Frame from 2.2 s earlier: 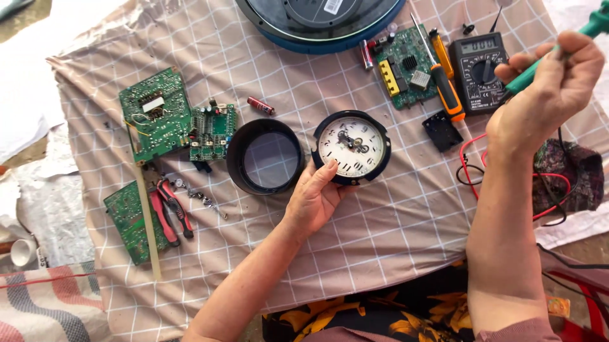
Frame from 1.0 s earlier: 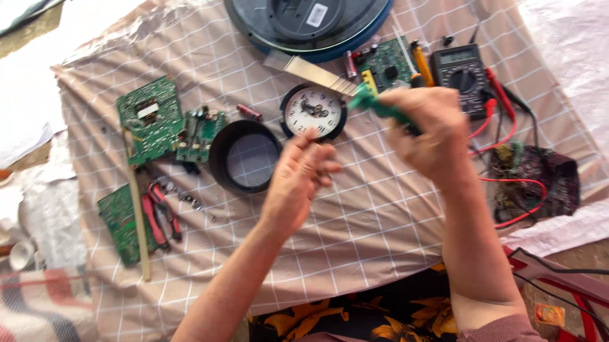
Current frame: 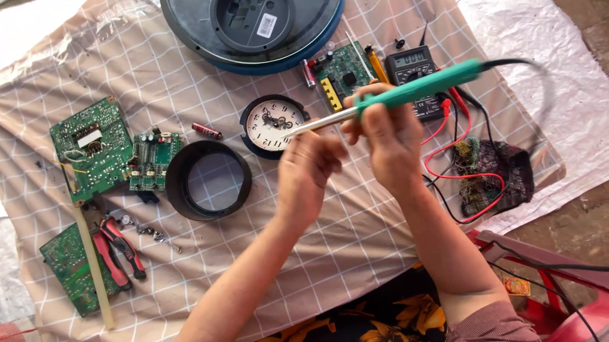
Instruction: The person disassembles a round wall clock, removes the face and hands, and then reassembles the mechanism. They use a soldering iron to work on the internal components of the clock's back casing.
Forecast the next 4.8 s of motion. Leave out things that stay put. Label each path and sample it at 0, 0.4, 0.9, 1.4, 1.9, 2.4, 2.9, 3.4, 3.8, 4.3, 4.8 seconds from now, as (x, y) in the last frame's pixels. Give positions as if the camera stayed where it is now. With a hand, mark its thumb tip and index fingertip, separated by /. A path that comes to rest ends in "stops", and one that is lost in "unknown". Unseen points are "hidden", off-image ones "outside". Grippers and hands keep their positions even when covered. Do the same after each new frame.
green-handled soldering iron: (385, 101) (456, 78) (433, 81) (424, 81) (418, 85) (408, 87) (412, 84) (411, 86) (413, 86) (416, 80) (415, 80)
left hand: (315, 134)/(327, 137) (382, 215)/(377, 211) (388, 221)/(386, 209) (387, 218)/(386, 206) (387, 219)/(388, 207) (383, 217)/(388, 204) (385, 216)/(386, 203) (385, 217)/(387, 204) (358, 168)/(351, 155) (324, 156)/(301, 116) (309, 141)/(299, 124)
right hand: (369, 105)/(363, 92) (448, 71)/(445, 70) (423, 78)/(422, 75) (414, 77)/(414, 76) (411, 79)/(413, 80) (405, 80)/(406, 78) (398, 83)/(401, 79) (396, 84)/(400, 82) (399, 84)/(404, 81) (394, 82)/(400, 76) (394, 82)/(400, 76)

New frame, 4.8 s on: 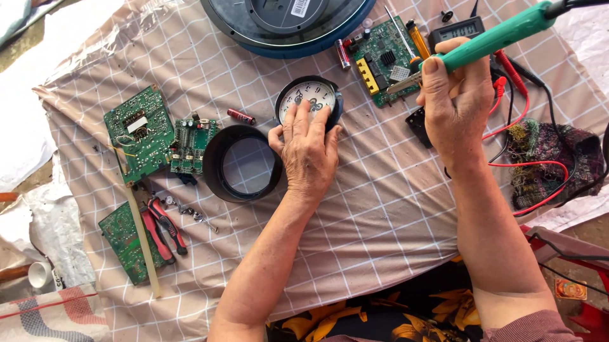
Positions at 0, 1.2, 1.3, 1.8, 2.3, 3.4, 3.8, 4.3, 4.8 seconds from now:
round black clock with white dial: (309, 105) (336, 111) (337, 112) stops
green-handled soldering iron: (457, 57) (453, 70) (451, 69) (450, 68) (447, 68) (477, 49) (477, 50) (469, 61) (466, 61)
left hand: (337, 127)/(327, 109) (300, 113)/(313, 109) (301, 112)/(314, 109) (305, 112)/(315, 110) (331, 118)/(317, 103) (328, 116)/(318, 104) stops
right hand: (432, 59)/(439, 53) (440, 66)/(436, 63) (438, 66)/(433, 65) (435, 66)/(429, 66) (433, 65)/(427, 65) (460, 43)/(460, 50) (459, 44)/(460, 52) (456, 56)/(449, 61) (451, 57)/(449, 62)

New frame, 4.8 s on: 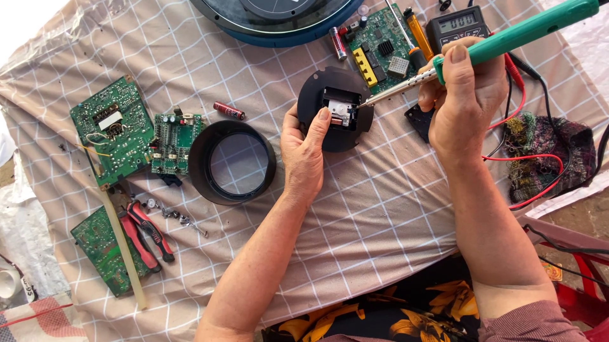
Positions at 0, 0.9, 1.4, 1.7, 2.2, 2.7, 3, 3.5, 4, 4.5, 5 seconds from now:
green-handled soldering iron: (473, 54) (501, 43) (486, 42) (484, 43) (482, 53) (468, 56) (468, 57) (498, 46) (482, 46) (477, 48) (484, 67)
right hand: (458, 50)/(454, 55) (487, 34)/(480, 46) (470, 35)/(466, 45) (467, 34)/(464, 47) (470, 48)/(458, 52) (453, 53)/(445, 57) (452, 52)/(443, 59) (487, 36)/(479, 48) (464, 38)/(464, 48) (459, 42)/(457, 51) (473, 64)/(460, 57)

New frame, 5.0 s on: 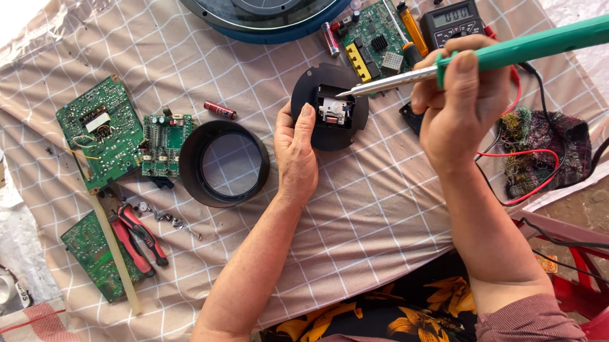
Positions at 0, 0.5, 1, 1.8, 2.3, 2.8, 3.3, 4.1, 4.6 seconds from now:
green-handled soldering iron: (479, 59) (451, 69) (439, 70) (512, 38) (479, 38) (493, 60) (444, 93) (487, 60) (463, 61)
right hand: (468, 56)/(454, 49) (437, 66)/(426, 62) (424, 71)/(418, 63) (503, 27)/(496, 35) (461, 28)/(461, 39) (483, 55)/(472, 53) (419, 95)/(416, 85) (475, 54)/(464, 55) (449, 57)/(441, 61)

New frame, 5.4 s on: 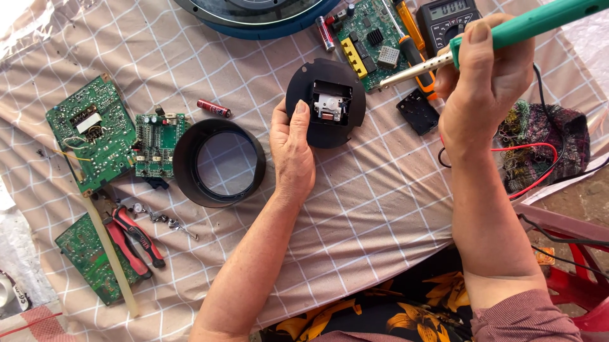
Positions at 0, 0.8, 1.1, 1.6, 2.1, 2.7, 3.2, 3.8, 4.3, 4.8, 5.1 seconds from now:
green-handled soldering iron: (491, 37) (473, 35) (471, 35) (473, 34) (474, 52) (464, 53) (459, 56) (477, 35) (473, 35) (491, 43) (472, 50)
right hand: (480, 26)/(474, 41) (457, 28)/(456, 38) (454, 27)/(453, 41) (455, 26)/(455, 40) (463, 46)/(452, 53) (448, 47)/(442, 54) (446, 50)/(437, 55) (463, 28)/(462, 34) (457, 28)/(457, 37) (479, 34)/(468, 42) (459, 44)/(449, 49)

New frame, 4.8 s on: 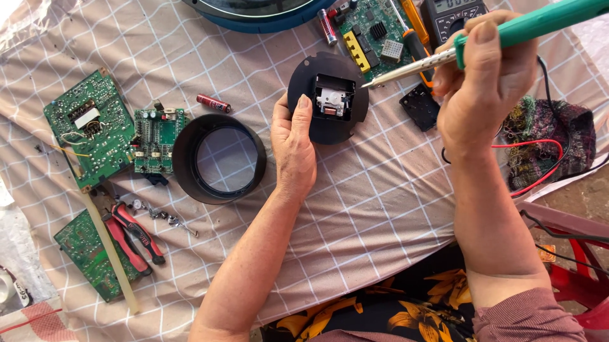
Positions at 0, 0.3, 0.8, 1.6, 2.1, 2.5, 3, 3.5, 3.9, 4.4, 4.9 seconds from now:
green-handled soldering iron: (498, 35) (478, 43) (463, 46) (502, 29) (480, 27) (479, 27) (503, 31) (497, 32) (551, 18) (555, 15) (547, 20)
right hand: (485, 26)/(473, 34) (465, 36)/(453, 41) (450, 39)/(439, 44) (491, 20)/(481, 31) (466, 20)/(463, 29) (464, 19)/(461, 29) (490, 23)/(480, 30) (483, 24)/(469, 35) outside outside/(550, 1) (555, 3)/(537, 8)

